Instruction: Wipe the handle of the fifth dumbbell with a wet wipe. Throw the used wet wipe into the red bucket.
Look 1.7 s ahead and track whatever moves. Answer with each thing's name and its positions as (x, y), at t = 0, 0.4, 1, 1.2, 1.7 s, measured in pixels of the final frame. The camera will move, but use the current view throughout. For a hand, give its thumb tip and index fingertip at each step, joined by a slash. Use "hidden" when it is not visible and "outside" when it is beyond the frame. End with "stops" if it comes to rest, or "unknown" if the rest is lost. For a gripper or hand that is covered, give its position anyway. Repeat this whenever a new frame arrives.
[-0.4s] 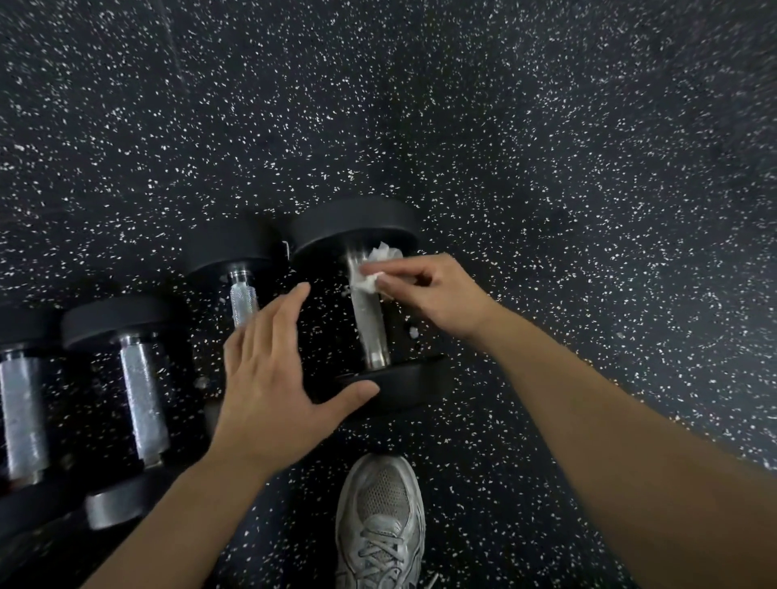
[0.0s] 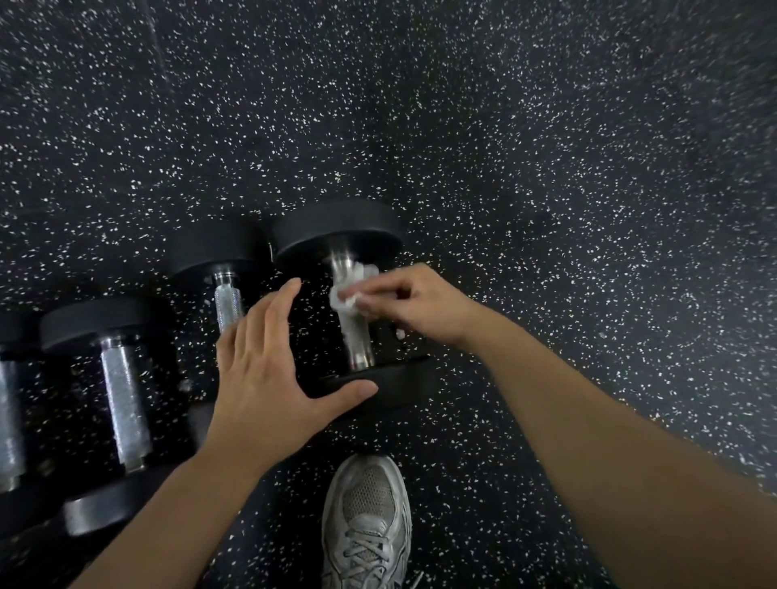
crumpled white wet wipe: (352, 291) (356, 330) hidden hidden hidden
left hand: (373, 382)/(296, 283) (362, 397)/(288, 290) unknown
right hand: (363, 304)/(346, 297) (362, 345)/(350, 346) unknown

